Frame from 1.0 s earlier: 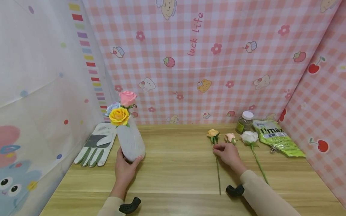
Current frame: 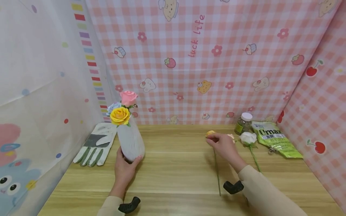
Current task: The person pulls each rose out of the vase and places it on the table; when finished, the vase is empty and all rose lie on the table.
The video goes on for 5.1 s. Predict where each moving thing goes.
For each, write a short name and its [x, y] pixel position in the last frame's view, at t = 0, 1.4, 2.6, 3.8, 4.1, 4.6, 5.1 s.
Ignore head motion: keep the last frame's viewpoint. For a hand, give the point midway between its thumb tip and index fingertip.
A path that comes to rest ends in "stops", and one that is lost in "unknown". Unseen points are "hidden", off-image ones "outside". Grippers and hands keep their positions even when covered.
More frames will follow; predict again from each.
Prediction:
pink rose: [129, 98] [128, 99] [131, 94] [159, 83] [165, 86] [189, 78] [234, 88]
right hand: [203, 138] [130, 111] [128, 104] [146, 95] [152, 96] [171, 88] [208, 96]

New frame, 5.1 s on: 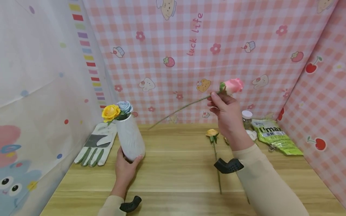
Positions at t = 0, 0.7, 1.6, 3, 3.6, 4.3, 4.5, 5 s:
pink rose: [233, 86] [232, 111] [203, 117] [197, 134] [197, 133] [192, 134] [185, 135] [185, 135]
right hand: [208, 95] [215, 120] [201, 129] [193, 144] [193, 144] [194, 143] [195, 140] [191, 120]

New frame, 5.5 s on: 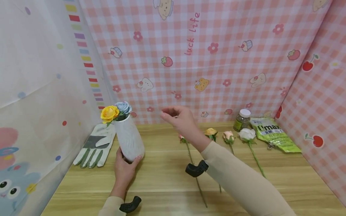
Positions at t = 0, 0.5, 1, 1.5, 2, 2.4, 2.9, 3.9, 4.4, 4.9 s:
light blue rose: [123, 108] [123, 108] [122, 107] [125, 100] [129, 103] [128, 102] [138, 91] [220, 111] [213, 121] [187, 130]
right hand: [160, 112] [130, 110] [123, 108] [125, 104] [126, 110] [128, 113] [132, 103] [200, 114] [204, 131] [189, 140]

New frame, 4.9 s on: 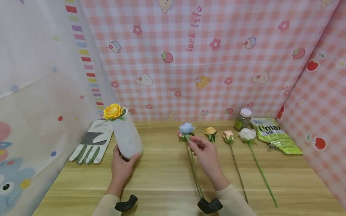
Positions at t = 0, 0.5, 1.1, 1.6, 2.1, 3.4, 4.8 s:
light blue rose: [187, 129] [199, 131] [201, 135] [196, 139] [198, 139] stops
right hand: [188, 139] [196, 141] [197, 145] [196, 148] [196, 149] [188, 128] [115, 112]

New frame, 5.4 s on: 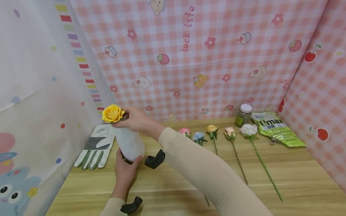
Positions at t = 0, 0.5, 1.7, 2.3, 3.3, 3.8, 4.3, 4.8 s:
large yellow rose: [112, 114] [113, 103] [124, 91] [173, 83] [224, 114] [212, 107] [189, 111] [175, 118]
right hand: [115, 119] [111, 112] [122, 108] [153, 93] [199, 116] [196, 118] [184, 124] [174, 129]

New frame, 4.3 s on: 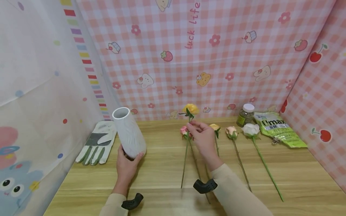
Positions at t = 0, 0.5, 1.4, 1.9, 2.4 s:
large yellow rose: [191, 110] [177, 116] [173, 130] [172, 132] [171, 133]
right hand: [187, 122] [176, 127] [172, 139] [171, 141] [171, 142]

